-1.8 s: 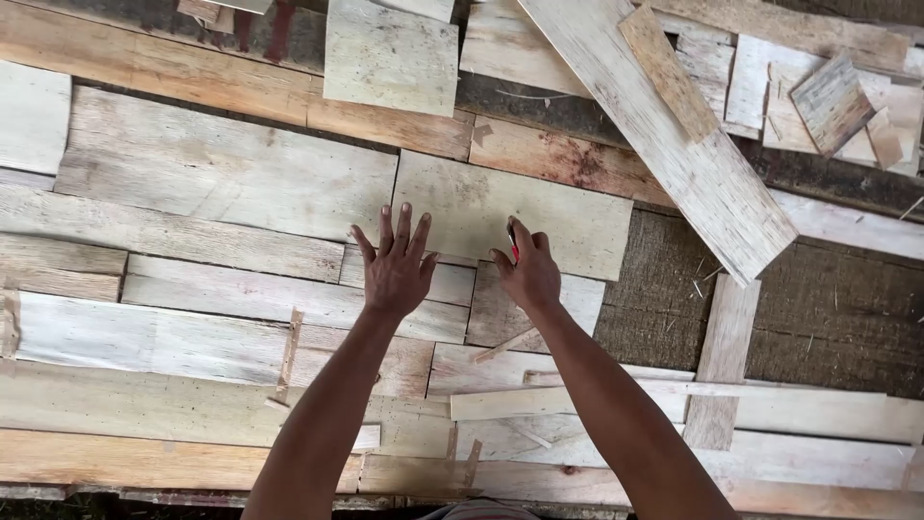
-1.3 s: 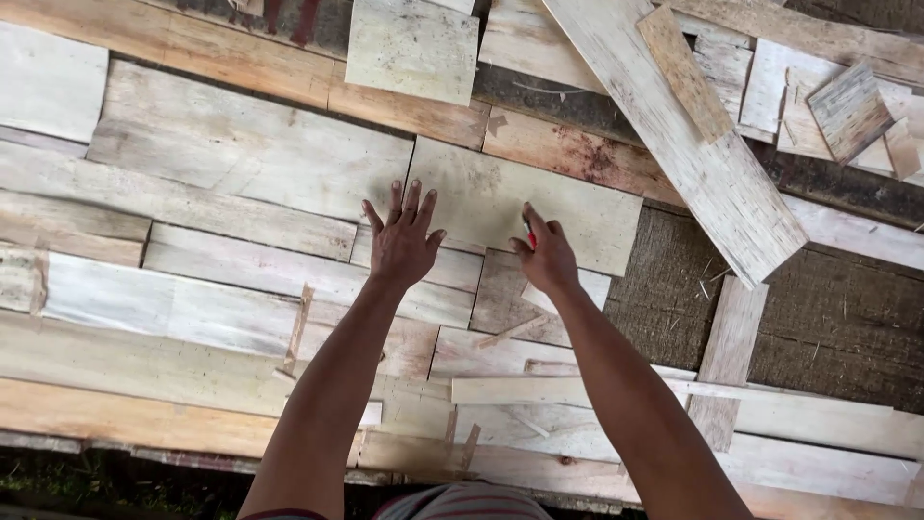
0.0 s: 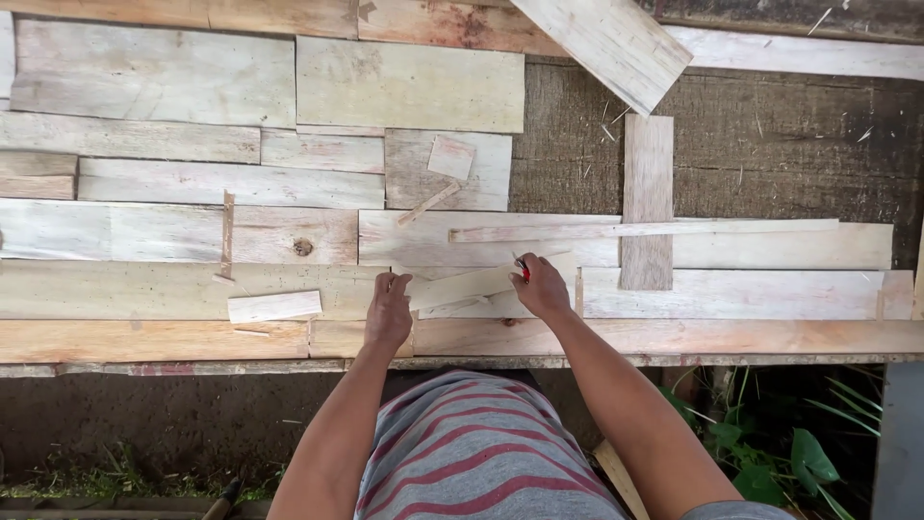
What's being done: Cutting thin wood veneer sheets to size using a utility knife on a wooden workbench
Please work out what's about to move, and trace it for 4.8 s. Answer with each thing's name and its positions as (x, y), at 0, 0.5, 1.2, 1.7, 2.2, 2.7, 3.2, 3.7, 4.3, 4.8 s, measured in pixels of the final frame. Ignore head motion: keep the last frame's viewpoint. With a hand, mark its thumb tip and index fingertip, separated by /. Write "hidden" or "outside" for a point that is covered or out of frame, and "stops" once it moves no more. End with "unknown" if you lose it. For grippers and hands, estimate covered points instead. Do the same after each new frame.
red utility knife: (523, 269) (527, 268) (594, 205) (590, 121) (634, 96) (671, 54) (579, 163) (540, 288) (652, 248) (689, 254)
long wide speckled veneer sheet: (606, 36) (606, 36) (606, 36) (606, 36) outside outside outside (483, 108) (522, 100) (603, 111)
left hand: (405, 300)/(409, 279) (419, 311)/(415, 284) (465, 255)/(456, 237) (491, 184)/(480, 168) (489, 187)/(479, 174) (503, 166)/(495, 154) (471, 130)/(469, 128) (459, 234)/(454, 221) (503, 226)/(495, 211) (590, 241)/(581, 228)
right hand: (513, 276)/(519, 265) (521, 282)/(528, 267) (602, 155)/(603, 168) (633, 81)/(618, 85) (591, 86)/(620, 50) (640, 40)/(646, 31) (562, 147)/(559, 135) (520, 253)/(522, 252) (631, 251)/(666, 228) (661, 249)/(681, 217)

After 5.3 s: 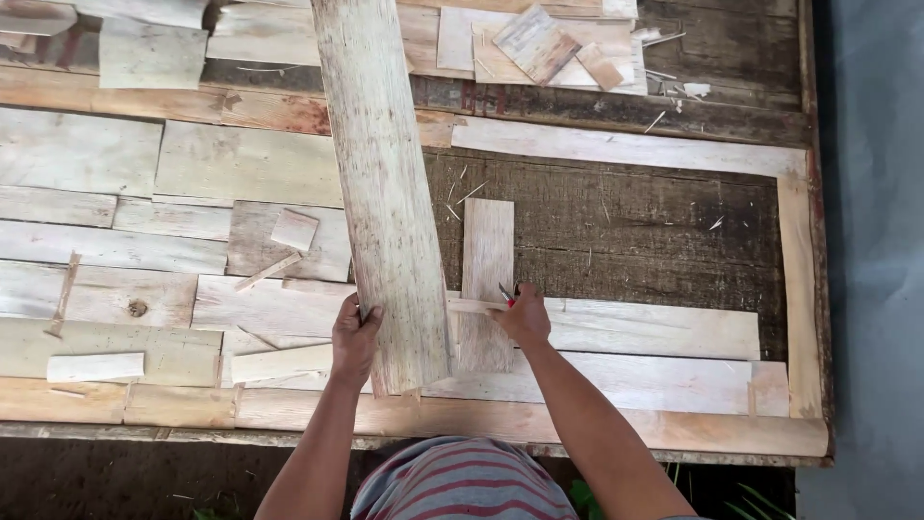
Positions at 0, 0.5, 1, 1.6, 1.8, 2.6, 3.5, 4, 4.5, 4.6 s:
red utility knife: (511, 300) (515, 294) (514, 294) (562, 174) (555, 83) (545, 214) (512, 311) (547, 324) (562, 247) (562, 246)
long wide speckled veneer sheet: (383, 181) (407, 174) (419, 166) (400, 70) (390, 35) (511, 144) (571, 244) (559, 264) stops
gray-brown rectangular veneer piece: (487, 285) (487, 284) (488, 287) (520, 120) (513, 49) (501, 73) stops
long thin veneer strip: (484, 306) (483, 307) (484, 314) (508, 147) (505, 74) (597, 43) stops
left hand: (380, 306)/(373, 292) (392, 297)/(386, 283) (400, 300)/(395, 286) (400, 172)/(392, 154) (404, 139)/(392, 121) (437, 254)/(437, 237) (431, 231)/(442, 210) (427, 238)/(442, 219) (419, 239)/(435, 223) (418, 241)/(437, 224)
right hand: (490, 314)/(520, 289) (496, 311)/(517, 298) (497, 306)/(513, 300) (533, 148)/(544, 146) (529, 75)/(543, 75) (535, 183)/(538, 174) (516, 274)/(527, 277) (530, 276)/(528, 293) (555, 252)/(560, 226) (556, 251)/(560, 222)

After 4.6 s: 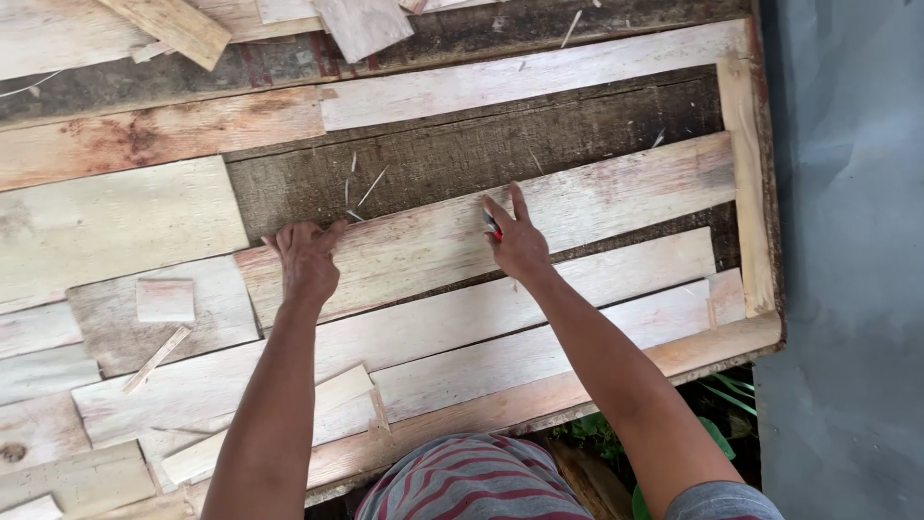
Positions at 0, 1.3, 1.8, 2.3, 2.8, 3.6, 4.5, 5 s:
red utility knife: (494, 230) (494, 231) (516, 242) (516, 243) (493, 226) (485, 226) (482, 210) (489, 213)
long wide speckled veneer sheet: (494, 231) (486, 239) (484, 243) (490, 239) (498, 236) (478, 239) (474, 244) (468, 238)
left hand: (329, 253)/(344, 228) (374, 310)/(373, 246) (369, 307)/(370, 243) (373, 311)/(370, 244) (323, 289)/(296, 249) (281, 318)/(254, 284) (368, 325)/(350, 277) (349, 303)/(348, 269)
right hand: (488, 238)/(485, 200) (487, 246)/(486, 204) (490, 242)/(488, 201) (490, 239)/(489, 202) (491, 242)/(490, 202) (486, 244)/(477, 202) (472, 234)/(477, 199) (469, 236)/(474, 199)

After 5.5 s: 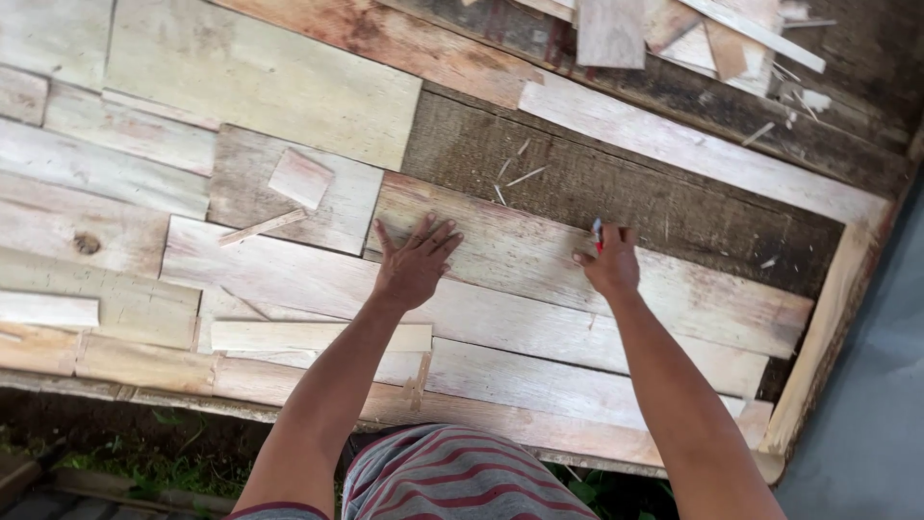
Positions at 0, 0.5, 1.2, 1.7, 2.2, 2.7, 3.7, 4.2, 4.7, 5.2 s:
red utility knife: (598, 241) (616, 324) (768, 377) (769, 375) (796, 388) (770, 359) (770, 269) (763, 267) (669, 146) (661, 56)
long wide speckled veneer sheet: (589, 267) (584, 276) (621, 289) (637, 289) (613, 281) (606, 274) (589, 273) stops
gray-brown rectangular veneer piece: (611, 29) (611, 29) (611, 29) (611, 29) (611, 29) (611, 29) (611, 29) (611, 29) (611, 29) outside
long thin veneer strip: (751, 29) (751, 29) (751, 29) (751, 29) (751, 29) (751, 29) (751, 29) (751, 29) (751, 29) outside
square streaked veneer offcut: (668, 22) (668, 22) (668, 22) (668, 22) (668, 22) (668, 22) (668, 22) (668, 22) (668, 22) outside
left hand: (447, 266)/(461, 236) (481, 292)/(488, 247) (715, 363)/(724, 328) (715, 351)/(724, 320) (706, 344)/(714, 319) (704, 343)/(713, 318) (622, 252)/(588, 224) (610, 256)/(578, 219) (570, 156)/(544, 114) (564, 106)/(540, 64)
right hand: (576, 254)/(596, 233) (602, 334)/(627, 302) (759, 377)/(782, 359) (760, 378)/(784, 355) (786, 376)/(803, 362) (764, 361)/(778, 342) (761, 254)/(766, 262) (752, 240)/(755, 251) (674, 96)/(676, 96) outside

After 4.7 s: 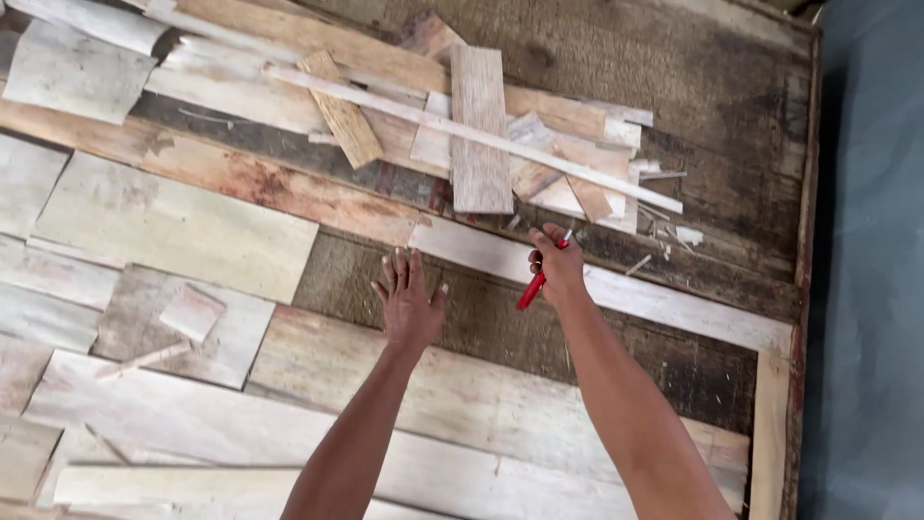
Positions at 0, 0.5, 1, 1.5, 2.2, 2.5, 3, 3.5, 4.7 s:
red utility knife: (540, 276) (520, 202) (555, 198) (612, 151) (622, 202) (627, 297) (634, 340) (640, 413) (667, 410)
gray-brown rectangular veneer piece: (479, 130) (496, 91) (494, 88) (500, 79) (500, 79) (500, 79) (500, 79) (500, 79) hidden
long thin veneer strip: (474, 134) (484, 83) (474, 73) (483, 64) (483, 64) (483, 64) (483, 64) (483, 64) hidden
reddish-stained veneer sheet: hidden (562, 154) (557, 163) (485, 117) (492, 173) (495, 179) (510, 195) (474, 322) (522, 327)
white veneer sheet with taped end: hidden hidden hidden (622, 162) (547, 158) (549, 183) stops
square streaked veneer offcut: (531, 156) (539, 132) (550, 134) hidden hidden hidden hidden hidden hidden
small brown veneer offcut: (589, 194) (591, 192) (602, 179) hidden hidden hidden hidden hidden hidden
left hand: (443, 286)/(415, 250) (434, 243)/(410, 209) (438, 253)/(418, 220) (450, 239)/(438, 212) (478, 250)/(459, 230) (475, 275)/(459, 258) (472, 282)/(460, 268) (409, 348)/(411, 348) (464, 345)/(467, 351)
right hand: (534, 234)/(541, 233) (524, 158)/(549, 144) (527, 184)/(538, 163) (581, 134)/(591, 121) (598, 213)/(619, 193) (593, 249)/(659, 240) (650, 294)/(655, 296) (636, 364)/(643, 361) (642, 394)/(666, 380)

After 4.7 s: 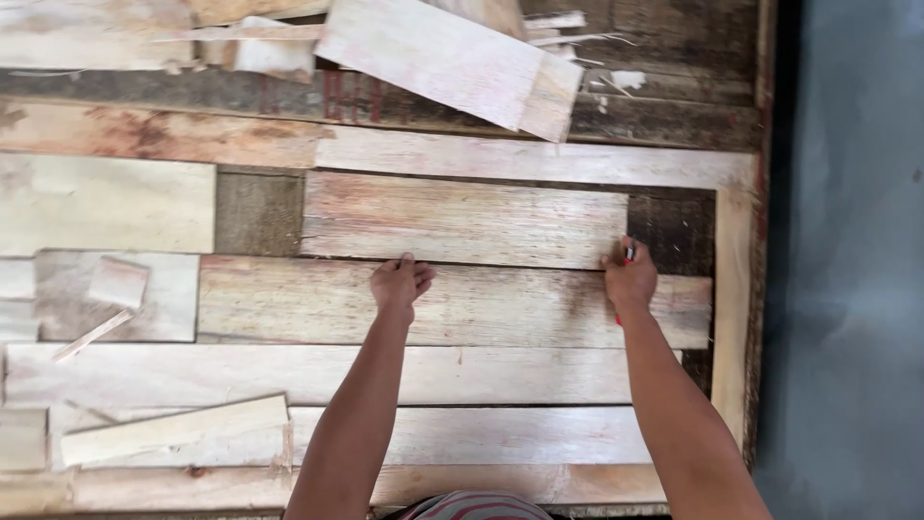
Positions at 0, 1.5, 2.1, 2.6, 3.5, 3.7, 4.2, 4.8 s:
red utility knife: (627, 272) (572, 254) (563, 254) (562, 255) (559, 254) (560, 249) stops
reddish-stained veneer sheet: (465, 222) (391, 208) (382, 212) stops
left hand: (407, 254)/(413, 260) (382, 254)/(342, 221) (375, 259)/(330, 227) (372, 263)/(328, 227) (372, 257)/(332, 226) stops
right hand: (600, 261)/(624, 243) (550, 255)/(561, 236) (541, 255)/(551, 238) stops

